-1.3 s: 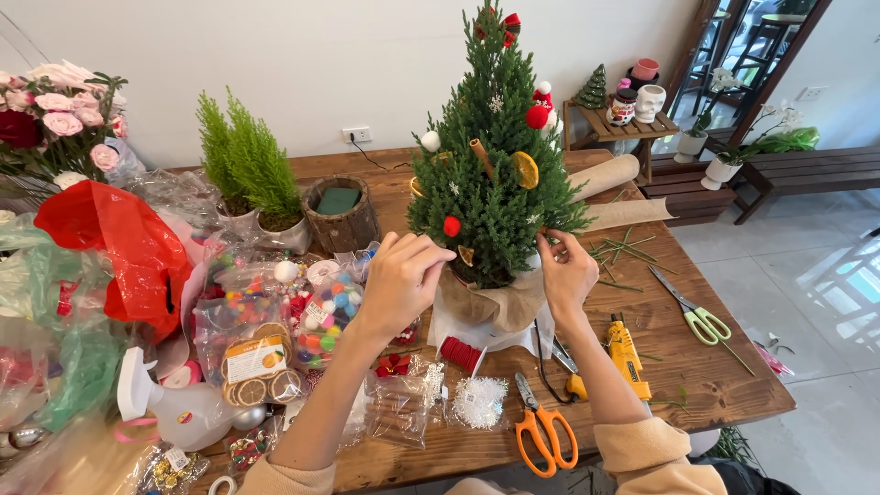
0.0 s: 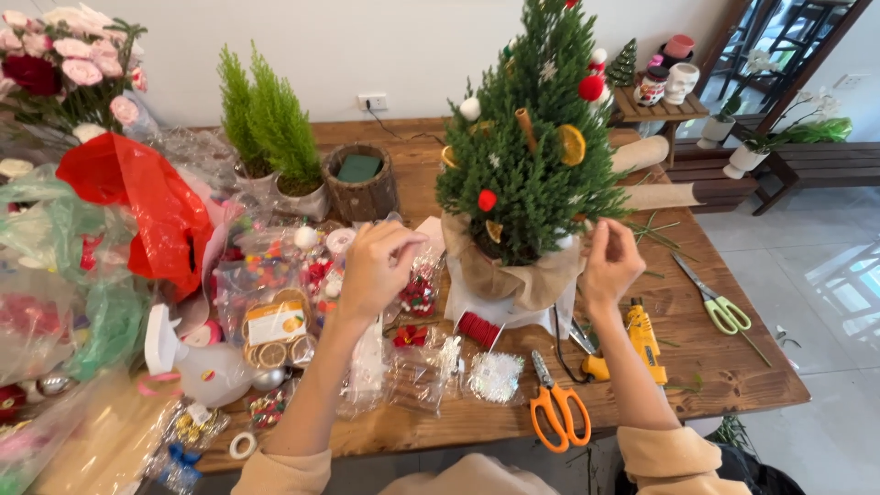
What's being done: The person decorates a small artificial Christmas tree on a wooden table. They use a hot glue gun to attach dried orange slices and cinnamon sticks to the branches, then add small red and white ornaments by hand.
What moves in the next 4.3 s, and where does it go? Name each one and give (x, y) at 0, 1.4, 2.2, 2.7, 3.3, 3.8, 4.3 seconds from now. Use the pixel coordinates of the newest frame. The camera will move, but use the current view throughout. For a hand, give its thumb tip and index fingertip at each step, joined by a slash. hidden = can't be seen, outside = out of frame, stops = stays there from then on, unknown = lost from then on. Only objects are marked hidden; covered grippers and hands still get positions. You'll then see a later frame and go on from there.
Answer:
clear bag of red, green and white pom-poms: (419, 293) (412, 297) (409, 314) (384, 316) (388, 312) stops
left hand: (419, 243)/(429, 245) (417, 280)/(413, 284) (386, 314)/(394, 306) (357, 321)/(370, 311) (365, 302)/(367, 296) (383, 260)/(382, 252) (537, 195)/(536, 209)
right hand: (603, 223)/(598, 219) (440, 298)/(432, 306) (438, 314)/(423, 316) (416, 318)/(409, 322) (420, 304)/(431, 300) (603, 355)/(611, 352) (595, 333)/(631, 373)

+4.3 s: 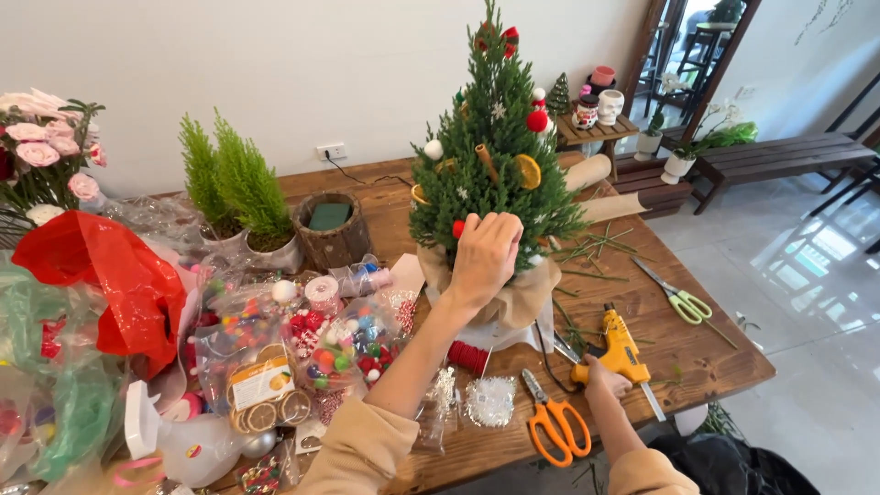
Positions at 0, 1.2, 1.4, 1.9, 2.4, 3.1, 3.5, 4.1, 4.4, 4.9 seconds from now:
yellow hot glue gun: (620, 349) (633, 306) (621, 304) (615, 304) (633, 307) (655, 367) (655, 370) (645, 368) (639, 372) (639, 372)
tiny white pom-pom: hidden (556, 255) (555, 258) (554, 257) (525, 250) (516, 228) stops
left hand: (510, 232)/(512, 245) (564, 255)/(534, 256) (562, 257)/(532, 257) (563, 256)/(533, 254) (532, 246)/(503, 253) (521, 224)/(520, 233) (509, 223)/(515, 234) (514, 232)/(519, 236) (473, 270)/(480, 268) (435, 388)/(437, 388)
right hand: (581, 353)/(622, 387) (587, 347)/(591, 333) (584, 347)/(584, 331) (582, 348)/(581, 334) (586, 324)/(598, 317) (618, 370)/(624, 361) (618, 372)/(623, 362) (615, 358)/(617, 367) (607, 371)/(603, 391) (528, 353)/(521, 365)

